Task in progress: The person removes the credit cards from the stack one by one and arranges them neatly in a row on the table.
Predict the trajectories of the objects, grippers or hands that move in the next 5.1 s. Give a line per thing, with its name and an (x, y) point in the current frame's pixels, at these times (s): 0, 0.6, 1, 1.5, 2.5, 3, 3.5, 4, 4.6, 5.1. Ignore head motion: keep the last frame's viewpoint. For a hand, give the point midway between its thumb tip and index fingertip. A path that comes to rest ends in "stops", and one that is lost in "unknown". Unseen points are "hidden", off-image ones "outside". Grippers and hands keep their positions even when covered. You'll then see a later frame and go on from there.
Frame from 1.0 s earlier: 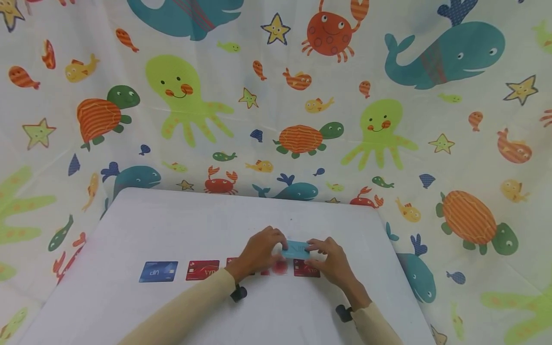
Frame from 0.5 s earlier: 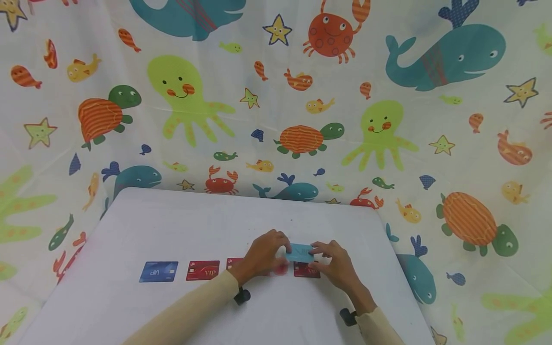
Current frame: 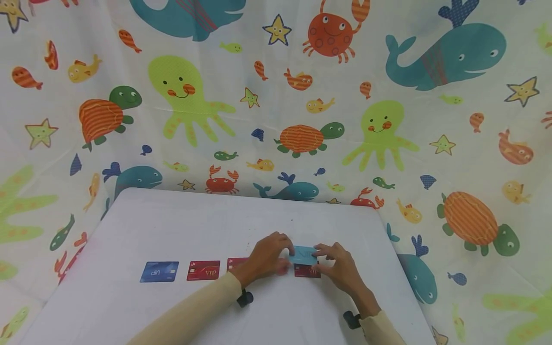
light blue credit card: (304, 256) (309, 259) (311, 260) (315, 262) (322, 265) (327, 266) (331, 267) (334, 268) (338, 268) (341, 268)
left hand: (289, 259) (296, 263) (298, 265) (303, 267) (310, 270) (314, 270) (319, 271) (321, 272) (325, 273) (329, 272)
right hand: (307, 261) (313, 264) (316, 266) (320, 269) (328, 272) (332, 272) (336, 273) (339, 274) (344, 275) (347, 274)

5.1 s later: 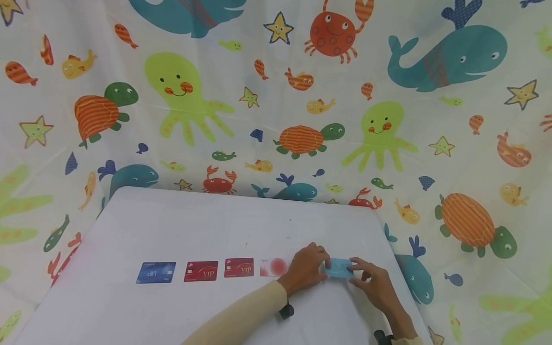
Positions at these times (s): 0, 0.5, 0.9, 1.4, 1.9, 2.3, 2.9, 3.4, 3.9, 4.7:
left hand: (327, 272) (325, 272) (323, 272) (322, 271) (322, 270) (322, 271) (323, 273) (322, 272) (326, 267) (293, 255)
right hand: (345, 274) (343, 272) (342, 272) (340, 271) (340, 272) (341, 273) (340, 272) (341, 272) (343, 265) (328, 253)

